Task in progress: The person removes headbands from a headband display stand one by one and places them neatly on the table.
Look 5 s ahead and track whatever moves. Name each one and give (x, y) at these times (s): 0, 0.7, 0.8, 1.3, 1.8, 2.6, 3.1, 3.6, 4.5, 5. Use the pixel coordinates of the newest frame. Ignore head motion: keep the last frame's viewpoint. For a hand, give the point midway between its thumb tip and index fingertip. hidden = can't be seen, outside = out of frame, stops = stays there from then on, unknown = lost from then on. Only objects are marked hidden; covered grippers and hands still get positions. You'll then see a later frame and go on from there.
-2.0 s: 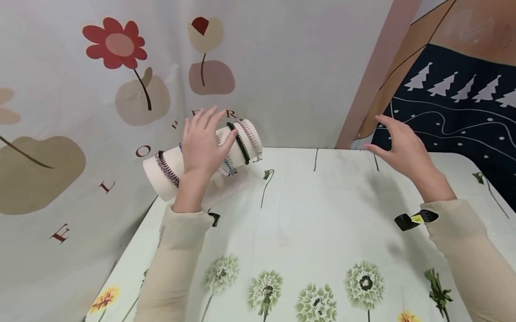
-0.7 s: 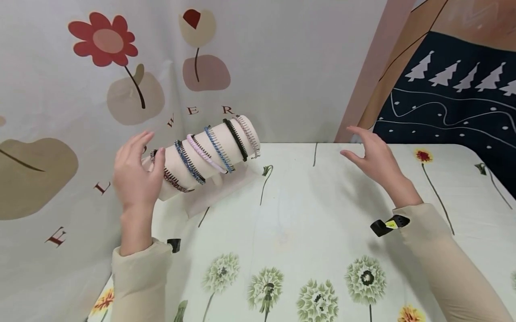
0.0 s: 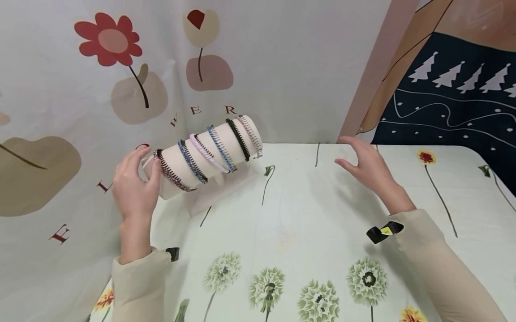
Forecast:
right hand: (333, 150) (329, 154) (328, 154) (320, 154) (310, 155) (293, 153) (285, 154) (279, 154) (263, 157) (257, 158)

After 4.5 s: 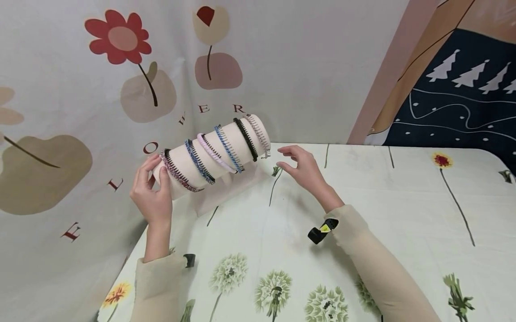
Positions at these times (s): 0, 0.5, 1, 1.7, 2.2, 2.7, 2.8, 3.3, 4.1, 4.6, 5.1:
thin silvery-pink toothed headband: (260, 132) (260, 132) (260, 132) (259, 132) (258, 131) (267, 124) (270, 123) (279, 125) (292, 132) (293, 139) (292, 147)
right hand: (271, 157) (265, 158) (260, 158) (260, 156) (263, 153) (267, 146) (269, 145) (280, 148) (294, 155) (298, 160) (299, 163)

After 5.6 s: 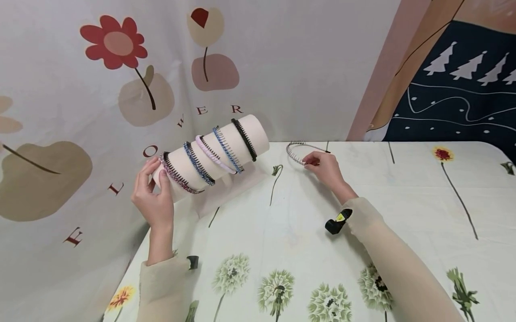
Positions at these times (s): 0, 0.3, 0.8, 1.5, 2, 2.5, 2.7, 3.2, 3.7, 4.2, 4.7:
right hand: (298, 164) (297, 165) (297, 168) (298, 170) (299, 170) (300, 169) (300, 168) (298, 166) (295, 166) (290, 165) (284, 165)

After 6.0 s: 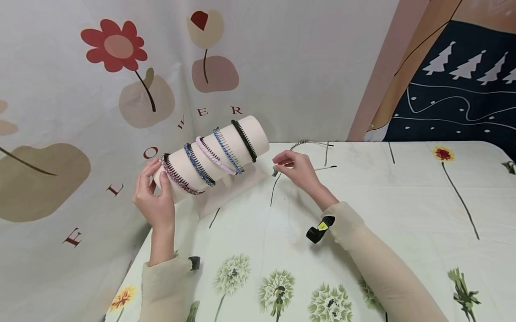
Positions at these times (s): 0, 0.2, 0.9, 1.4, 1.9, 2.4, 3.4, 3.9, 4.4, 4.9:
black toothed headband: (246, 140) (246, 140) (246, 140) (246, 140) (245, 139) (247, 138) (254, 134) (259, 133) (269, 118) (283, 106)
right hand: (267, 164) (264, 164) (254, 163) (248, 161) (248, 160) (251, 159) (261, 157) (268, 156) (278, 146) (288, 140)

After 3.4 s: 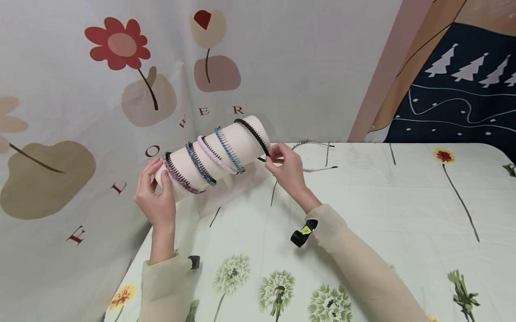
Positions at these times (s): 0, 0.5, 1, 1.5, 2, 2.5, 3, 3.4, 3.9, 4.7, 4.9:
black toothed headband: (256, 134) (260, 133) (270, 118) (285, 107) (294, 111) (305, 113) (318, 111) (325, 112) (330, 120) (338, 136) (339, 139)
right hand: (262, 156) (269, 156) (280, 147) (289, 140) (304, 138) (313, 138) (321, 140) (331, 142) (342, 145) (354, 155) (356, 157)

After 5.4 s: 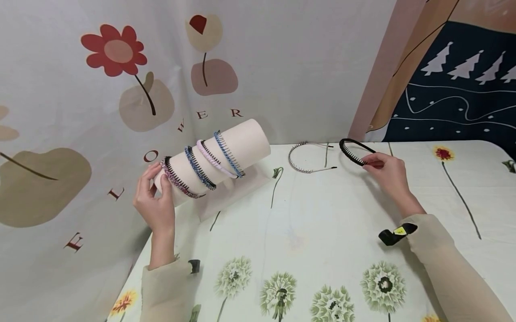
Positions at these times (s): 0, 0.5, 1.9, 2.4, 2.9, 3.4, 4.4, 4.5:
black toothed headband: (342, 147) (341, 149) (333, 156) stops
right hand: (358, 163) (358, 164) (353, 168) (355, 167) (354, 166) (352, 164) (341, 164) (340, 164)

